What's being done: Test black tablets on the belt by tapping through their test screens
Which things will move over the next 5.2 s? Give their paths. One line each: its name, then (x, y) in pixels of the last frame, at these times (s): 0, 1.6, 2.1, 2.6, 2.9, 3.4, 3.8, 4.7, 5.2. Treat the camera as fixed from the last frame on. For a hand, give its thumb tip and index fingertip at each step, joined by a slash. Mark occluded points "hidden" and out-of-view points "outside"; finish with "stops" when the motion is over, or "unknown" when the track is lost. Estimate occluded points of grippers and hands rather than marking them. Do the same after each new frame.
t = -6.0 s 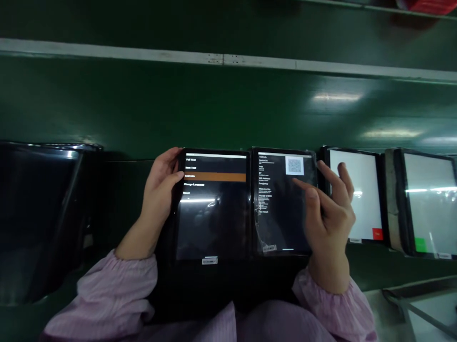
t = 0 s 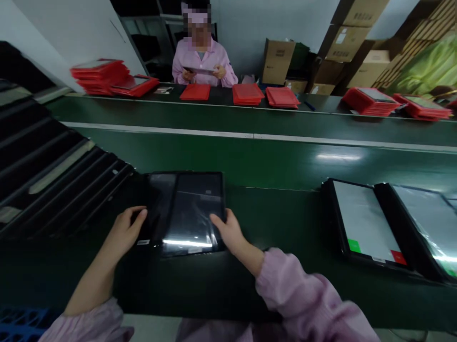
black tablet: (156, 211) hidden hidden (230, 217) (238, 214) stops
black tablet: (194, 213) (265, 213) (266, 224) (285, 222) (291, 218) stops
right hand: (208, 211)/(212, 209) (278, 221)/(283, 204) (291, 229)/(284, 214) (309, 234)/(305, 222) (277, 225)/(278, 230) (310, 235)/(300, 240) (279, 232)/(277, 243) (291, 219)/(282, 218) (273, 224)/(266, 221)

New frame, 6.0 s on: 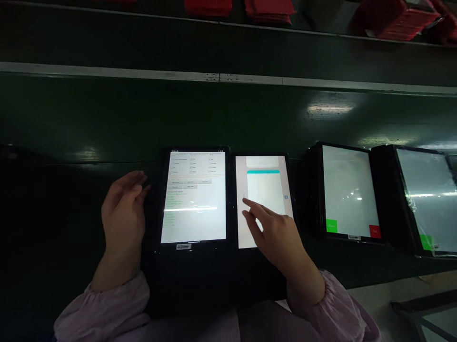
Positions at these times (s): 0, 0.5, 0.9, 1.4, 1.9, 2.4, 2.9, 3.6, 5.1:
left hand: (147, 185)/(140, 176) (150, 188)/(143, 176) (154, 188)/(145, 180) (152, 189)/(146, 178) (156, 185)/(148, 176) (154, 185)/(148, 177) (157, 186)/(152, 177) (159, 188)/(157, 177) (156, 187)/(156, 178)
right hand: (244, 210)/(241, 206) (263, 201)/(256, 191) (253, 214)/(247, 208) (266, 206)/(256, 195) (237, 213)/(236, 206) (265, 201)/(254, 187) (265, 229)/(260, 234) (276, 222)/(268, 229) (283, 203)/(283, 188)

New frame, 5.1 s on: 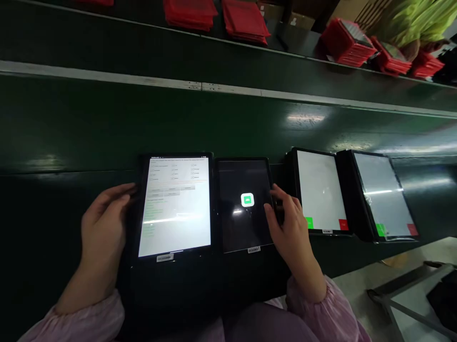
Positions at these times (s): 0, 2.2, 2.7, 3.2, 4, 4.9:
black tablet: (175, 206) hidden hidden (207, 205) (201, 203) (204, 202)
black tablet: (246, 204) outside outside hidden hidden hidden

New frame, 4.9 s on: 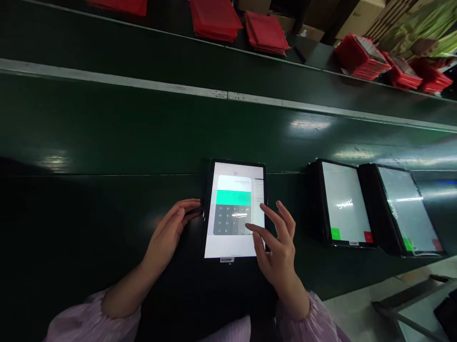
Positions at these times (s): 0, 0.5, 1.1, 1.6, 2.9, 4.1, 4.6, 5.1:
left hand: (189, 202)/(197, 205) (188, 202)/(196, 207) (191, 204)/(196, 207) (190, 205)/(196, 208) (194, 208)/(197, 210) (209, 207)/(202, 184) (207, 206)/(204, 189) (206, 206)/(207, 188)
right hand: (256, 229)/(243, 226) (256, 223)/(244, 217) (271, 212)/(257, 205) (269, 212)/(256, 208) (257, 209)/(247, 202) (259, 206)/(250, 197) (256, 206)/(245, 197) (269, 207)/(257, 198)

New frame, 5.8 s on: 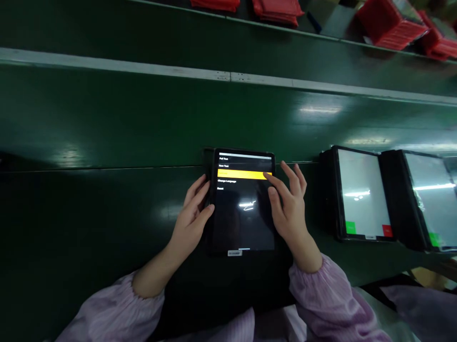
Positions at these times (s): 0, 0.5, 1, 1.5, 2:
black tablet: (243, 200) (243, 201) (243, 201) (243, 201) (248, 212)
left hand: (213, 200)/(213, 180) (214, 206)/(211, 181) (224, 212)/(210, 176) (214, 204)/(207, 176) (234, 197)/(228, 192)
right hand: (270, 187)/(261, 175) (271, 188)/(262, 175) (270, 186)/(262, 174) (272, 179)/(266, 165) (288, 207)/(272, 189)

